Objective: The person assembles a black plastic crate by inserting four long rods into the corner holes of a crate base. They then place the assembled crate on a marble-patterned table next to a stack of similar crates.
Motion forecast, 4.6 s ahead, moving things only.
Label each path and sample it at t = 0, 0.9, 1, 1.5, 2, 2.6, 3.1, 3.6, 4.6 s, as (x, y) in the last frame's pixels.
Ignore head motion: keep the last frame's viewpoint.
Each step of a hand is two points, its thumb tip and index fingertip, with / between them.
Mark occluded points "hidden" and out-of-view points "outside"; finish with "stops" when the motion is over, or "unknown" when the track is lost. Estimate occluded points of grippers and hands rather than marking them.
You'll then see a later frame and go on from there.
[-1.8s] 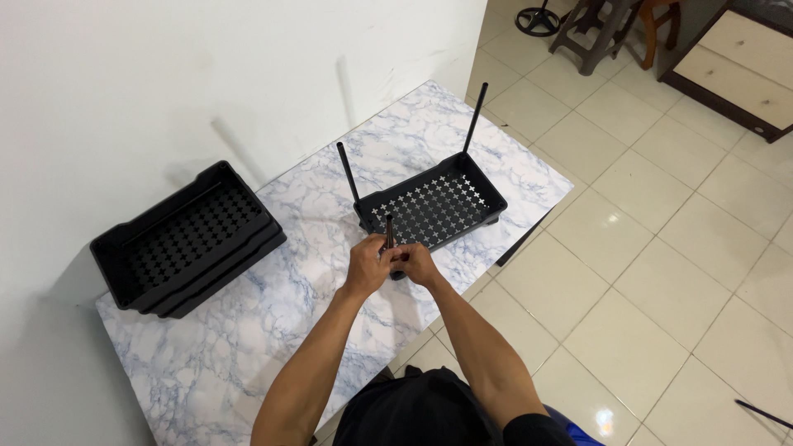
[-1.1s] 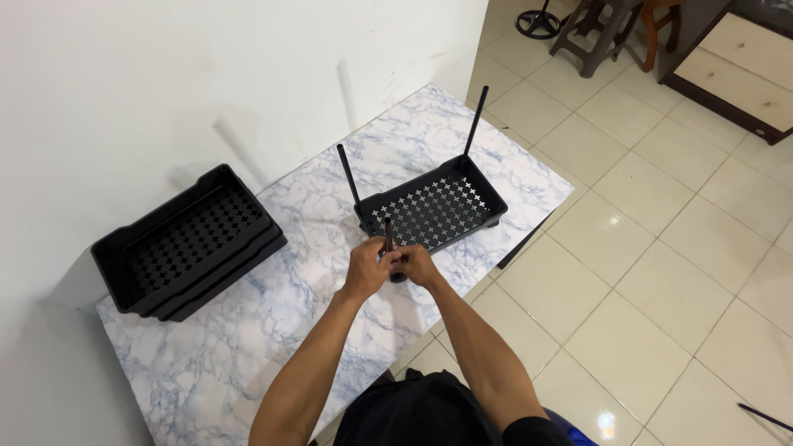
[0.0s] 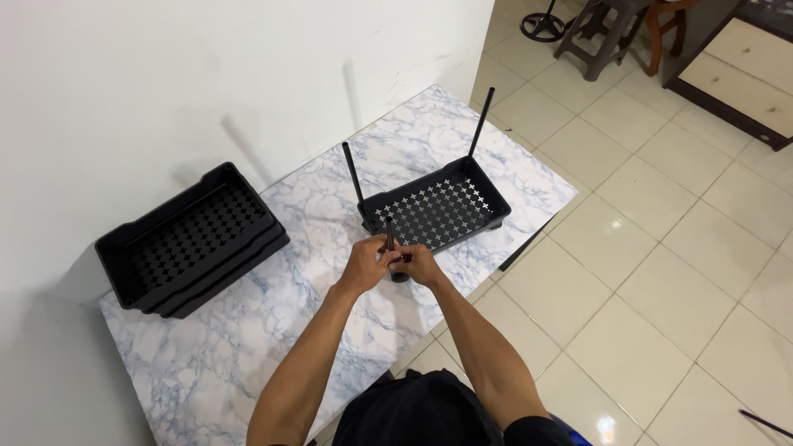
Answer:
left hand: (398, 252)/(395, 248) (387, 262)/(380, 246) (389, 264)/(382, 249) (387, 261)/(390, 256) (399, 267)/(390, 256) (389, 262)/(391, 258) stops
right hand: (393, 268)/(392, 261) (400, 251)/(395, 235) (398, 244)/(392, 227) (387, 239)/(381, 233) (386, 239)/(380, 229) (383, 241)/(380, 233) (386, 241)/(381, 233) (383, 242)/(379, 232) (380, 243)/(377, 238)

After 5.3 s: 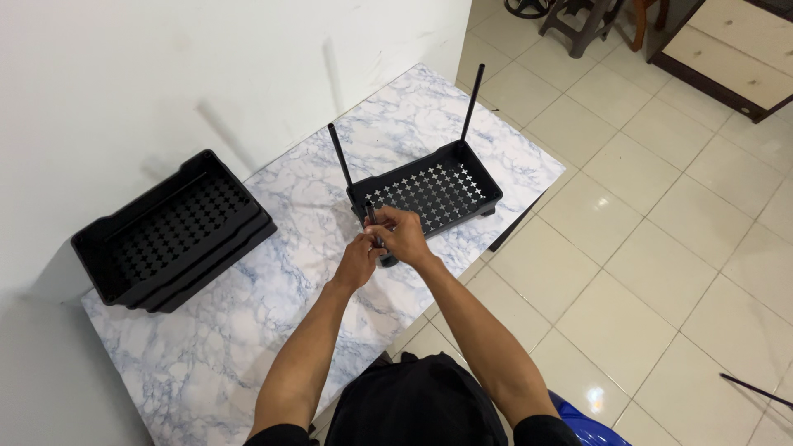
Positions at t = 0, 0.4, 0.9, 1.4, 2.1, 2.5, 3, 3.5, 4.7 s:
black perforated crate base with wheels: (425, 195) (426, 195) (426, 196) (423, 197) (416, 207) (405, 212) (399, 208) (404, 209) (396, 206)
long black rod: (373, 224) (378, 223) (377, 223) (371, 220) (341, 214) (317, 197) (312, 170) (318, 163) (318, 136)
left hand: (381, 247)/(379, 245) (384, 250)/(379, 248) (380, 246)/(382, 240) (385, 252)/(377, 237) (359, 245)/(353, 227) (344, 232)/(330, 230) (352, 223)/(326, 206) (377, 216)/(341, 202) (366, 239)/(343, 227)
right hand: (370, 228)/(370, 222) (377, 228)/(374, 224) (374, 229)/(376, 224) (404, 237)/(406, 229) (442, 238)/(443, 237) (416, 248)/(419, 247) (417, 253)/(419, 251) (462, 258)/(444, 260) (403, 258)/(403, 254)

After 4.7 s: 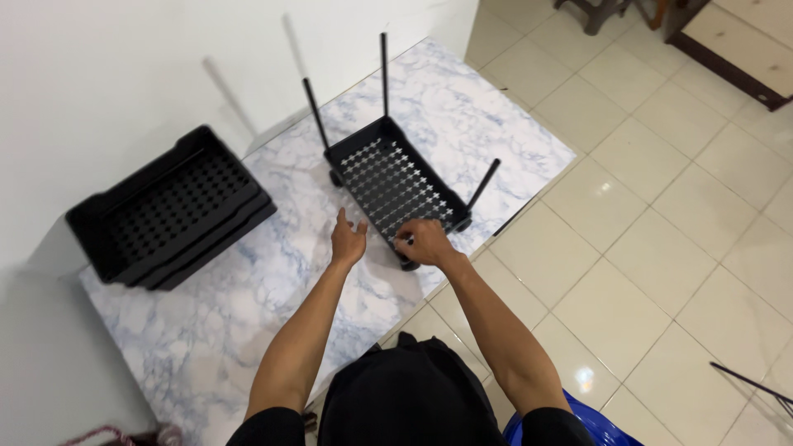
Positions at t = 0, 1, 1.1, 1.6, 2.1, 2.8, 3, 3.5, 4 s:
long black rod: (316, 114) (337, 121) stops
long black rod: hidden (138, 185) (138, 185) (138, 185) (140, 185) (163, 214) (192, 222) (291, 255) (338, 241)
left hand: (364, 222)/(341, 208) (158, 243)/(155, 240) (148, 236)/(145, 232) (161, 221)/(150, 205) (158, 230)/(148, 215) (185, 245)/(191, 238) (211, 250)/(215, 245) (269, 255)/(264, 243) (322, 222)/(325, 216)
right hand: (400, 245)/(400, 240) (258, 267)/(257, 263) (244, 261)/(242, 254) (224, 242)/(220, 230) (221, 240)/(217, 228) (233, 215)/(248, 198) (282, 207)/(313, 187) (381, 231)/(376, 224) (408, 249)/(402, 244)

